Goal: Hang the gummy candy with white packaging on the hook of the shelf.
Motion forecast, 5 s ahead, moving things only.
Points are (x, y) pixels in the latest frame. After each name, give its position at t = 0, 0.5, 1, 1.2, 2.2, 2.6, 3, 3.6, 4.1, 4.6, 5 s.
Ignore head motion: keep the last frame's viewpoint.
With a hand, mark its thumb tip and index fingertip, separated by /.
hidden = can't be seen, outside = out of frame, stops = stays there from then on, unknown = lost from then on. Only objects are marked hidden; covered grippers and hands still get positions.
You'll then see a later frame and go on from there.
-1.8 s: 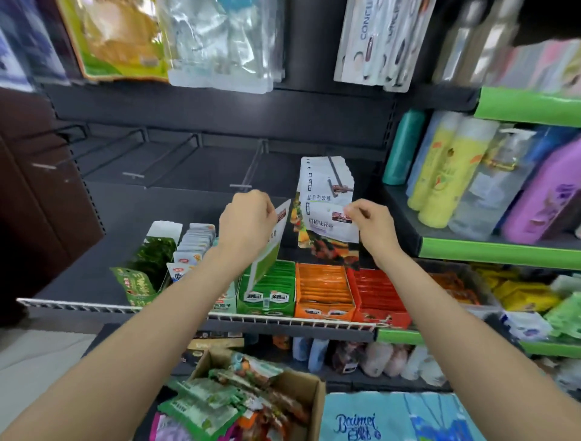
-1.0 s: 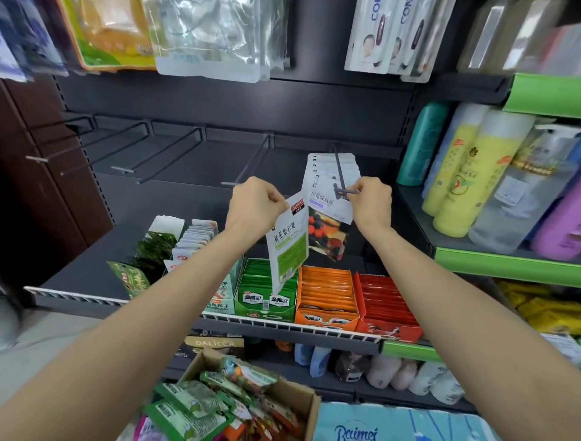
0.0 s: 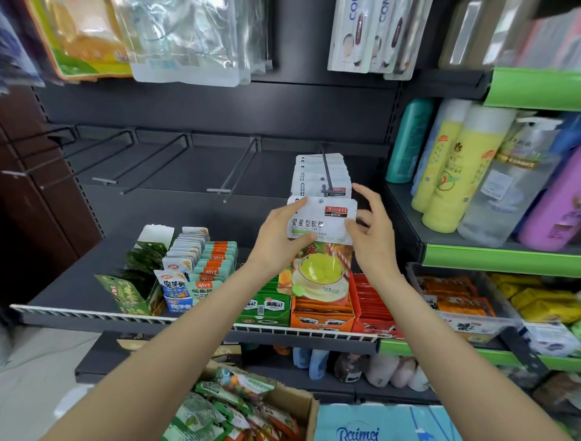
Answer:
white gummy pouch with green cup picture: (321, 249) (324, 241) (323, 226) (321, 223) (323, 214) stops
white candy pouch with pink bowl picture: hidden hidden hidden hidden outside outside outside outside (244, 374) (307, 273) (317, 259)
white candy pouch with pink bowl picture: hidden hidden hidden hidden outside outside outside outside (182, 377) (292, 292) (272, 263)
left hand: (314, 234)/(304, 197) (310, 226)/(307, 189) (309, 221)/(308, 187) (308, 216)/(307, 185) outside outside outside outside (205, 337)/(215, 322) (294, 260)/(300, 256) (273, 225)/(270, 219)
right hand: (349, 219)/(350, 188) (353, 216)/(348, 194) (337, 221)/(341, 184) (334, 220)/(340, 183) outside outside outside outside (266, 341)/(271, 320) (320, 239)/(321, 238) (334, 233)/(337, 240)

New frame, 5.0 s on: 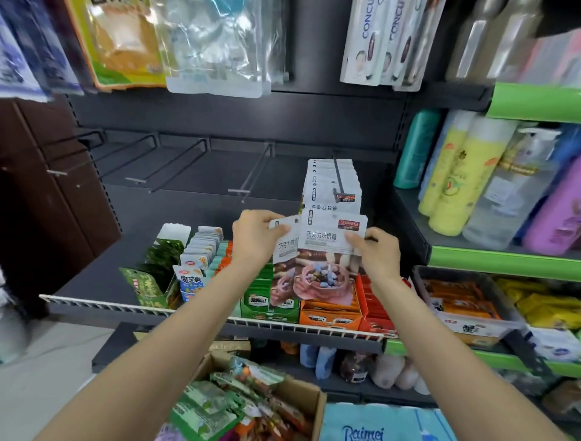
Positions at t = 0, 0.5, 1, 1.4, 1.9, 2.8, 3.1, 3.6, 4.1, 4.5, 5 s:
white candy pouch with pink bowl picture: (328, 256) (342, 243) (334, 229) (338, 222) hidden hidden hidden hidden hidden hidden hidden
white candy pouch with pink bowl picture: (286, 259) (287, 245) (277, 243) (296, 256) (337, 237) (331, 224) stops
left hand: (288, 223)/(285, 218) (278, 208)/(280, 205) (272, 204)/(271, 202) (295, 222)/(295, 219) (324, 205)/(323, 196) (314, 205)/(312, 187) (291, 240)/(287, 214) (85, 427)/(97, 422) outside outside outside
right hand: (345, 233)/(347, 239) (362, 214)/(357, 218) (354, 203)/(353, 210) (340, 222)/(349, 214) (355, 213)/(351, 198) (345, 220)/(349, 189) (322, 246)/(333, 221) outside/(137, 433) outside outside outside

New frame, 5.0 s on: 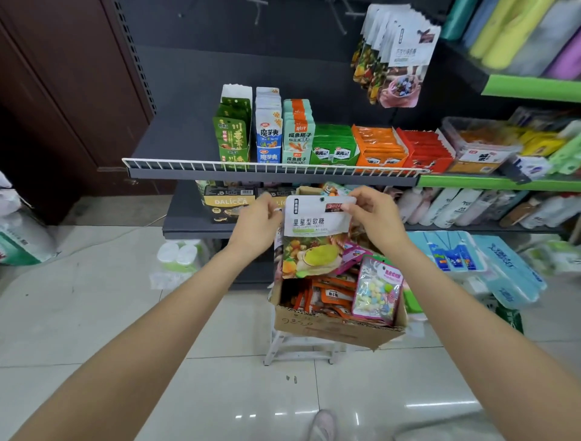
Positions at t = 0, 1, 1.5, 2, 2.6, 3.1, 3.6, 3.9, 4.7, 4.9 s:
white gummy pouch with green cup picture: (314, 236) (425, 96) (426, 72) (424, 72) (434, 37) hidden hidden hidden hidden hidden
white candy pouch with pink bowl picture: (279, 241) (383, 76) (398, 71) (398, 73) (412, 83) (424, 71) (423, 71) (415, 74) (409, 71) (409, 71)
left hand: (277, 209)/(275, 214) (368, 28)/(369, 40) (388, 26)/(389, 35) (387, 28)/(390, 35) (397, 40)/(405, 43) (416, 86)/(406, 36) (413, 79)/(408, 31) (405, 81)/(400, 35) (390, 88)/(388, 75) (355, 130)/(356, 133)
right hand: (343, 204)/(343, 206) (445, 68)/(435, 62) (441, 46)/(430, 41) (441, 40)/(432, 34) (437, 56)/(429, 49) (433, 66)/(457, 25) (433, 62)/(458, 19) (426, 66)/(439, 32) (411, 96)/(406, 82) (381, 142)/(372, 137)

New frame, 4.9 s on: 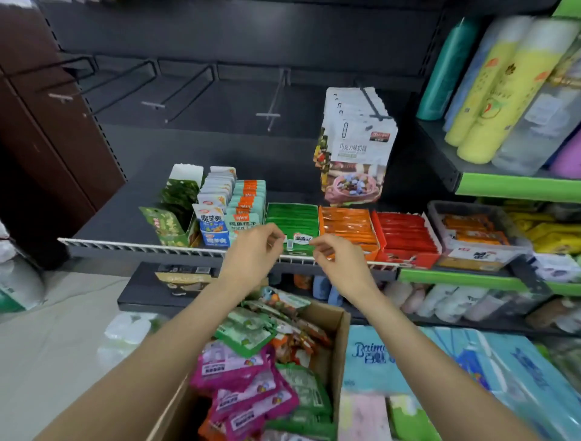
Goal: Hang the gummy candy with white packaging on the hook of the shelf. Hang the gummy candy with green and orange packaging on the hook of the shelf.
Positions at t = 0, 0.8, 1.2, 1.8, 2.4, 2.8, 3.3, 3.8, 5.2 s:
green bag of colorful gummy balls: (284, 301) (264, 303) (276, 284) (294, 267) (262, 210) (269, 200) (269, 157) (272, 147) (270, 88)
green bag of colorful gummy balls: (250, 319) (241, 323) (238, 319) (235, 274) (183, 239) (230, 215) (216, 170) (224, 157) (252, 150)
left hand: (279, 236)/(283, 237) (240, 334)/(243, 310) (236, 300)/(237, 292) (222, 244)/(225, 246) (204, 195)/(198, 202) (242, 170)/(238, 178) (220, 135)/(220, 142) (224, 122)/(223, 131) (235, 114)/(234, 122)
right hand: (316, 250)/(307, 241) (276, 303)/(281, 300) (288, 275)/(290, 278) (311, 255)/(314, 265) (279, 199)/(277, 198) (256, 175)/(256, 186) (281, 132)/(278, 139) (283, 120)/(281, 126) (293, 126)/(283, 115)

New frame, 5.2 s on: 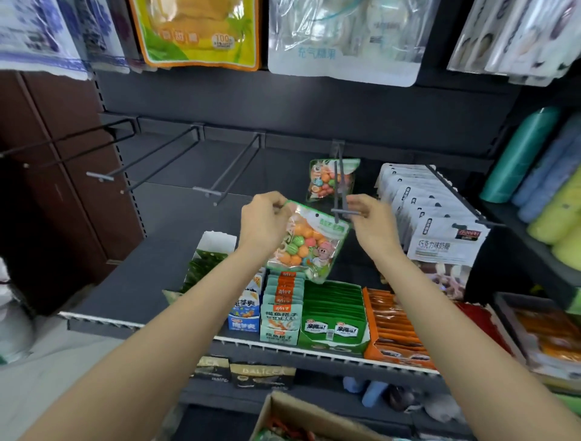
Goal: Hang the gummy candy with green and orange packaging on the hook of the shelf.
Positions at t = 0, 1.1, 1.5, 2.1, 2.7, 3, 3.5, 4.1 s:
green bag of colorful gummy balls: (308, 242) (330, 238) (330, 200) (332, 184) (332, 179) stops
left hand: (292, 201)/(291, 210) (306, 208)/(304, 209) (304, 175)/(307, 167) (314, 181)/(306, 157) (300, 388)/(303, 393) outside (262, 426)/(265, 427) (237, 415)/(236, 420)
right hand: (354, 214)/(342, 200) (348, 231)/(349, 205) (347, 196)/(345, 172) (349, 182)/(346, 160) (344, 400)/(333, 392) outside outside outside

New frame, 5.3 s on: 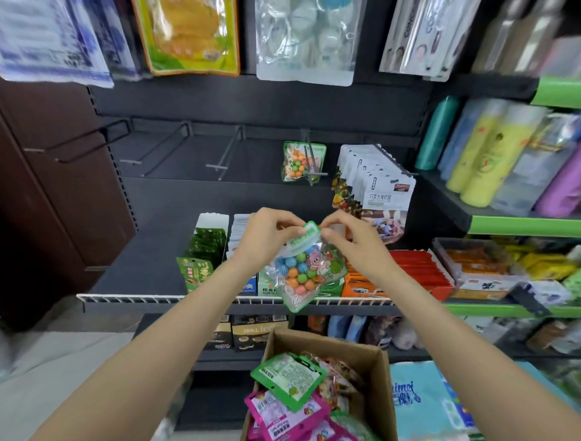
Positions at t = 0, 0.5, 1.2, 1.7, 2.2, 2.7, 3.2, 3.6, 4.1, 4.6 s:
green bag of colorful gummy balls: (306, 266) (318, 225) (315, 207) (314, 206) (313, 194) (303, 165) stops
orange-edged bag of wrapped candy: hidden (271, 227) (270, 216) (272, 209) (273, 204) (279, 189) (275, 209) (230, 209) (220, 204) (224, 197)
left hand: (305, 229)/(307, 228) (267, 201)/(269, 206) (258, 186)/(264, 189) (258, 178)/(264, 181) (258, 175)/(265, 178) (263, 171)/(268, 169) (256, 185)/(261, 188) (209, 179)/(204, 177) (195, 180)/(192, 179) (197, 188)/(193, 170)
right hand: (320, 231)/(321, 231) (335, 196)/(342, 203) (337, 181)/(342, 188) (335, 178)/(339, 187) (334, 167)/(336, 174) (329, 155)/(330, 145) (296, 194)/(287, 194) (247, 190)/(250, 209) (240, 185)/(237, 170) (232, 197)/(240, 163)

